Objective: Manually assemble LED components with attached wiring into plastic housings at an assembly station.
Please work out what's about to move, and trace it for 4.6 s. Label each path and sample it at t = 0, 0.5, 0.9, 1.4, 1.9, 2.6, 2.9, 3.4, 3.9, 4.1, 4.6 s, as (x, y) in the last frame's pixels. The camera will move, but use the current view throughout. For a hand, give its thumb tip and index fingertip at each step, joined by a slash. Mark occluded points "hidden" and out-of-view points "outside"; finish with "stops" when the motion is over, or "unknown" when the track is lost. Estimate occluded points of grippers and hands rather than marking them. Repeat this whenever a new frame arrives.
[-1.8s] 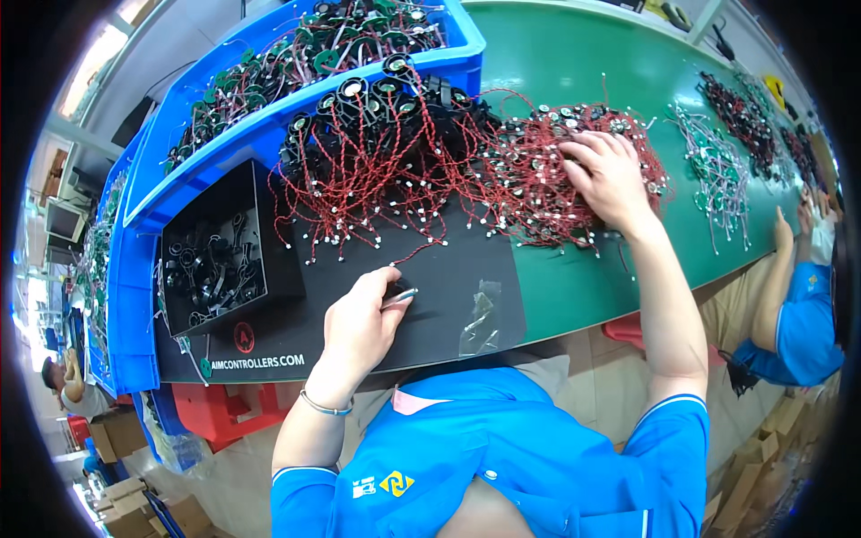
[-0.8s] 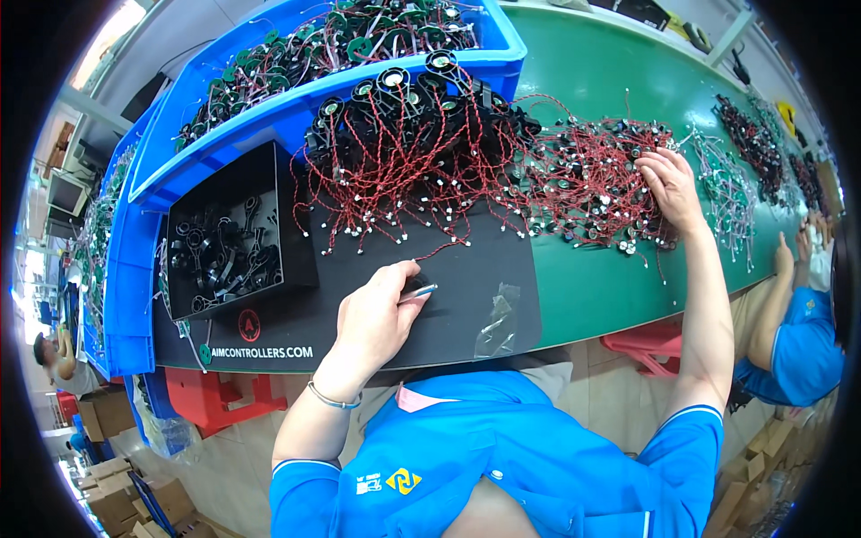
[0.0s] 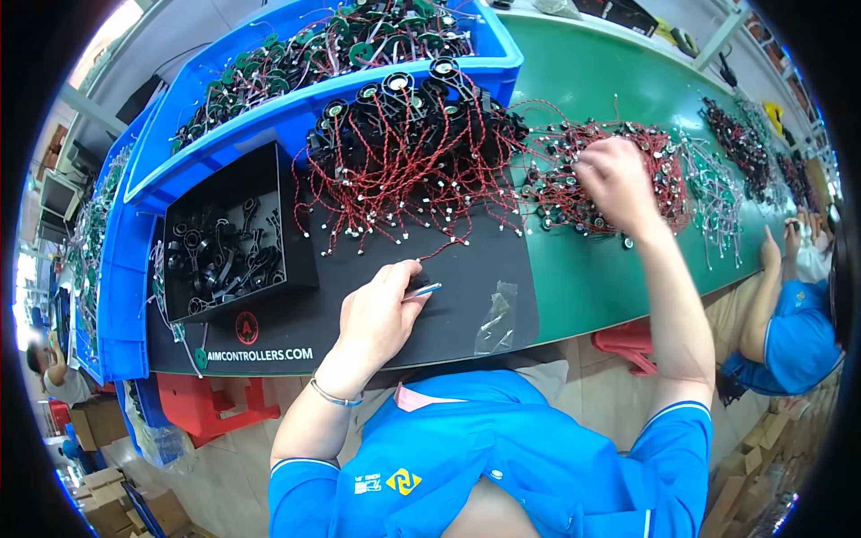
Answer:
metal rod tool with blue tip: (422, 291) (422, 289) (421, 287) (407, 269) (396, 284) (328, 125) (275, 147) (341, 284) (385, 287) (397, 275) (410, 272)
black plastic ring housing: (416, 284) (416, 283) (416, 279) (395, 258) (384, 275) (386, 284) (387, 288) (388, 296) (425, 309) (425, 294) (418, 293)
round LED with red twisted wire: hidden hidden hidden hidden hidden hidden hidden hidden hidden (642, 250) (563, 296)
left hand: (423, 293)/(417, 270) (424, 292)/(416, 269) (424, 289)/(416, 268) (411, 269)/(401, 237) (398, 283)/(390, 253) (360, 130)/(362, 135) (318, 149)/(330, 140) (368, 280)/(388, 276) (415, 295)/(428, 290) (419, 280)/(420, 271) (416, 284)/(409, 262)
right hand: (579, 167)/(584, 157) (571, 208)/(566, 198) (556, 238)/(553, 215) (429, 135)/(473, 70) (419, 126)/(437, 91) (448, 121)/(450, 92) (504, 127)/(492, 104) (578, 242)/(583, 231) (589, 252)/(584, 255) (639, 253)/(628, 248) (574, 297)/(560, 289)

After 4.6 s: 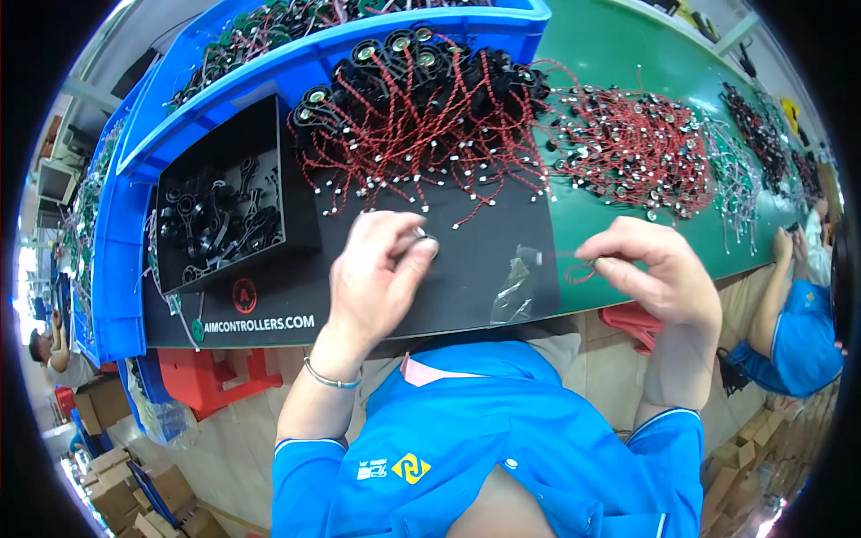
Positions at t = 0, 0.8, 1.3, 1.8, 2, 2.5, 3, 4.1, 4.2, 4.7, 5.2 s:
metal rod tool with blue tip: (418, 234) (444, 326) (457, 374) (437, 241) (436, 238) (424, 260) (440, 263) (442, 269) (440, 278) (419, 266) (413, 255)
black plastic ring housing: (427, 258) (414, 258) (414, 258) (426, 252) (422, 243) (465, 269) (477, 270) (474, 272) (471, 271) (460, 267) (452, 264)
round LED with red twisted wire: (589, 265) (479, 304) (482, 320) (491, 298) (491, 287) (489, 277) (492, 285) (483, 277) (484, 276) (462, 270) (452, 264)
left hand: (425, 247)/(418, 223) (485, 318)/(481, 290) (479, 343)/(472, 322) (428, 266)/(425, 229) (430, 260)/(427, 226) (455, 272)/(458, 253) (462, 274)/(465, 261) (462, 278)/(467, 264) (471, 281)/(473, 261) (460, 270)/(458, 253) (450, 264)/(449, 249)
right hand: (601, 267)/(585, 257) (493, 290)/(480, 261) (483, 330)/(478, 321) (494, 301)/(489, 291) (494, 293)/(490, 279) (496, 285)/(491, 267) (500, 290)/(501, 280) (489, 284)/(494, 278) (489, 284)/(494, 278) (514, 296)/(513, 285) (515, 292)/(515, 286)

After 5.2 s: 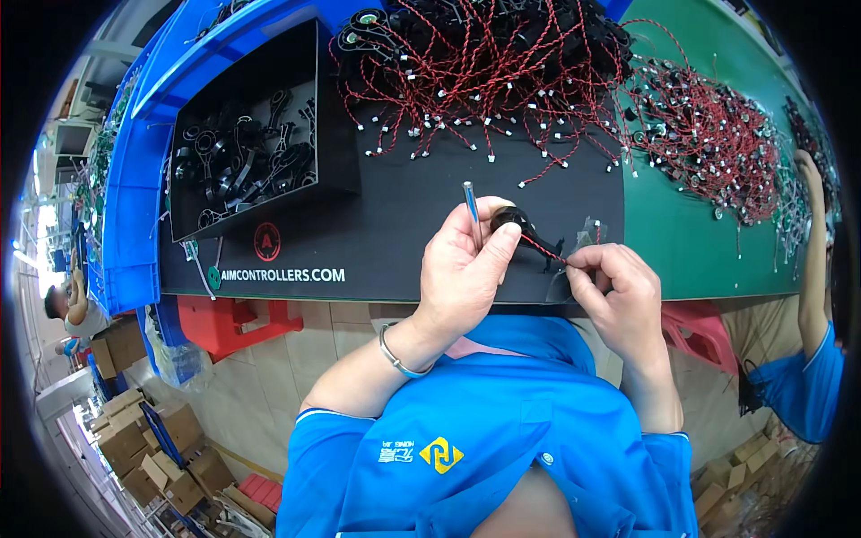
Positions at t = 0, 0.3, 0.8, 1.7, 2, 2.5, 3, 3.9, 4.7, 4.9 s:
metal rod tool with blue tip: (472, 211) (466, 204) (405, 199) (438, 232) (380, 282) (409, 303) (435, 288) (470, 283) (477, 270) (488, 252)
black plastic ring housing: (519, 229) (515, 222) (506, 237) (510, 241) (510, 239) (682, 55) (668, 80) hidden hidden hidden
round LED with red twisted wire: (514, 227) (511, 223) (496, 234) (512, 239) (500, 238) (680, 54) hidden hidden hidden hidden
pile of red-wired LEDs: (705, 140) (705, 140) (705, 140) (705, 140) (705, 140) (705, 140) (705, 140) (711, 144) (727, 144) (718, 147)
left hand: (514, 228)/(514, 210) (507, 219)/(507, 203) (415, 186)/(455, 230) (463, 190)/(482, 244) (412, 233)/(452, 270) (428, 270)/(462, 309) (472, 261)/(478, 302) (520, 262)/(504, 301) (525, 253)/(510, 291) (538, 236)/(529, 279)
right hand: (577, 270)/(579, 263) (542, 272)/(549, 218) (534, 268)/(534, 233) (529, 270)/(527, 235) (537, 274)/(540, 241) (695, 69)/(688, 73) (676, 68)/(673, 51) (662, 75)/(660, 30) (685, 125)/(675, 87) (655, 163)/(680, 111)

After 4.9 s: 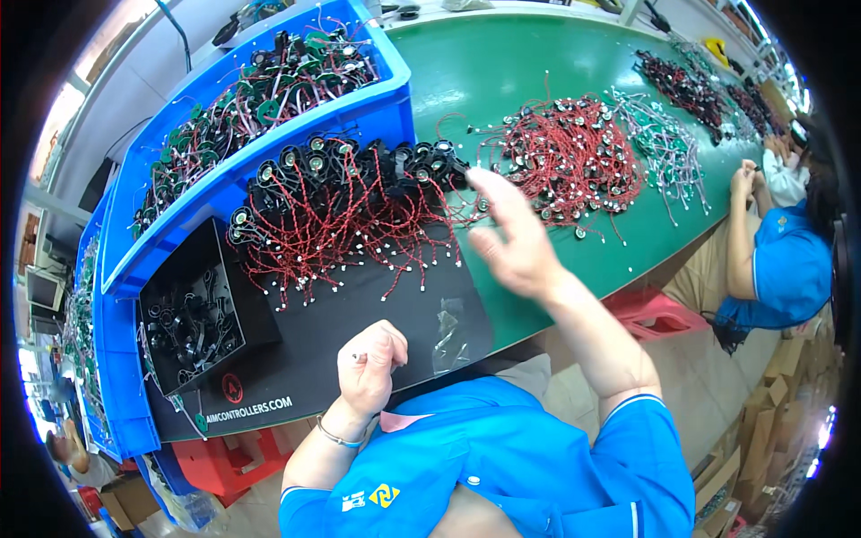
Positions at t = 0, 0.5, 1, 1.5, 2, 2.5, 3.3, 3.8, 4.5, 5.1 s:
metal rod tool with blue tip: (359, 358) (345, 382) (356, 387) (266, 347) (200, 309) (238, 256) (325, 354) (381, 347) (376, 343) (372, 355)
black plastic ring housing: hidden hidden hidden hidden (228, 314) (252, 302) (349, 322) (407, 344) (398, 346) (398, 354)
round LED with red twisted wire: hidden (580, 232) (621, 228) (596, 239) (547, 260) (460, 307) (397, 331) (414, 327) (415, 337) (401, 359)
left hand: (385, 335)/(402, 364) (368, 359)/(385, 387) (384, 369)/(395, 392) (395, 362)/(403, 381) (205, 323)/(200, 311) (251, 294)/(236, 267) (344, 351)/(341, 320) (406, 349)/(394, 309) (395, 358)/(384, 326) (412, 373)/(390, 337)
right hand: (467, 232)/(473, 176) (596, 234)/(598, 227) (621, 232)/(622, 228) (720, 128)/(712, 103) (549, 274)/(525, 246) (459, 315)/(448, 279) (396, 338)/(383, 329) (414, 330)/(404, 320) (417, 338)/(412, 327) (411, 356)/(404, 347)

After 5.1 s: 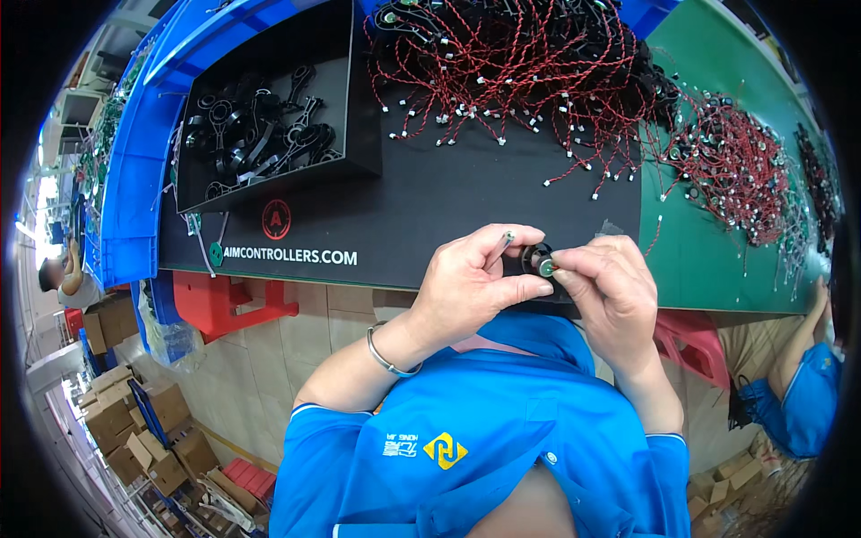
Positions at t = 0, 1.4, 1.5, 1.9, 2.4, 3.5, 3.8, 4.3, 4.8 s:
metal rod tool with blue tip: (502, 245) (476, 232) (476, 232) (492, 231) (433, 199) (440, 245) (449, 252) (356, 318) hidden
black plastic ring housing: (535, 258) (531, 238) (530, 238) (525, 247) (511, 236) (518, 243) (519, 241) (562, 183) (579, 3)
round LED with red twisted wire: (546, 268) (526, 245) (526, 245) (525, 252) (505, 235) (519, 243) (521, 239) (557, 179) hidden
left hand: (544, 288)/(536, 233) (518, 254)/(514, 219) (515, 255)/(512, 221) (516, 258)/(516, 234) (426, 185)/(470, 149) (451, 206)/(476, 272) (476, 211)/(485, 271) (331, 310)/(423, 308) (417, 308)/(446, 325)
right hand: (561, 270)/(565, 257) (599, 261)/(608, 252) (597, 264)/(605, 255) (588, 253)/(594, 239) (548, 268)/(548, 236) (545, 272)/(542, 241) (544, 271)/(541, 239) (585, 237)/(599, 200) (580, 28)/(604, 2)

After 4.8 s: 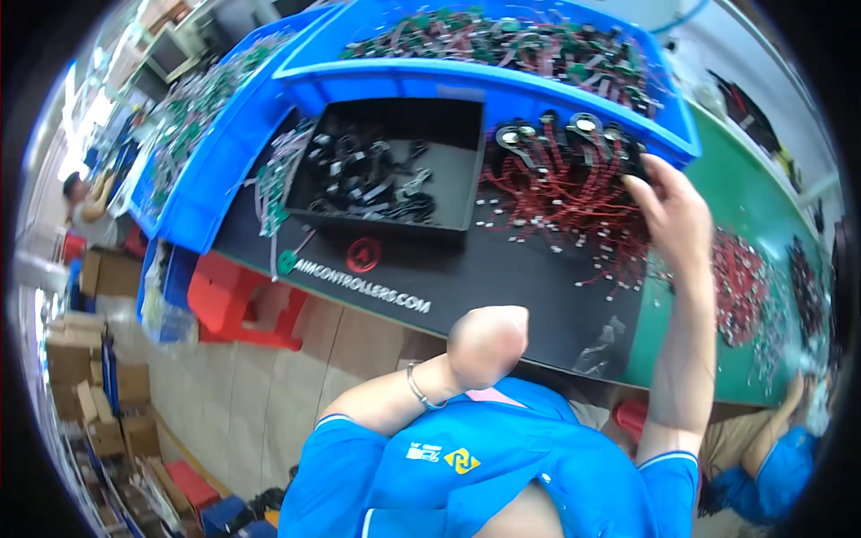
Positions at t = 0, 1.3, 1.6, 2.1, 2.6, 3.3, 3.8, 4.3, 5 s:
metal rod tool with blue tip: hidden (479, 345) (517, 334) (549, 328) (540, 320) (539, 318) (531, 306) (600, 360) (559, 383)
black plastic ring housing: hidden (566, 320) (605, 325) (577, 330) (566, 321) stops
round LED with red twisted wire: hidden hidden hidden hidden (679, 306) (692, 329) (702, 348) (617, 350) (584, 374)
left hand: (512, 333)/(507, 360) (546, 335)/(540, 317) (551, 322)/(564, 304) (568, 352)/(580, 315) (550, 333)/(553, 305) (546, 332)/(552, 301) (545, 327)/(551, 281) (615, 376)/(634, 327) (583, 391)/(597, 366)
right hand: (628, 181)/(647, 160) (572, 338)/(568, 284) (613, 328)/(605, 298) (592, 339)/(591, 319) (681, 321)/(686, 309) (787, 323)/(785, 313) (776, 328)/(770, 319) (720, 323)/(710, 307) (654, 366)/(674, 332)

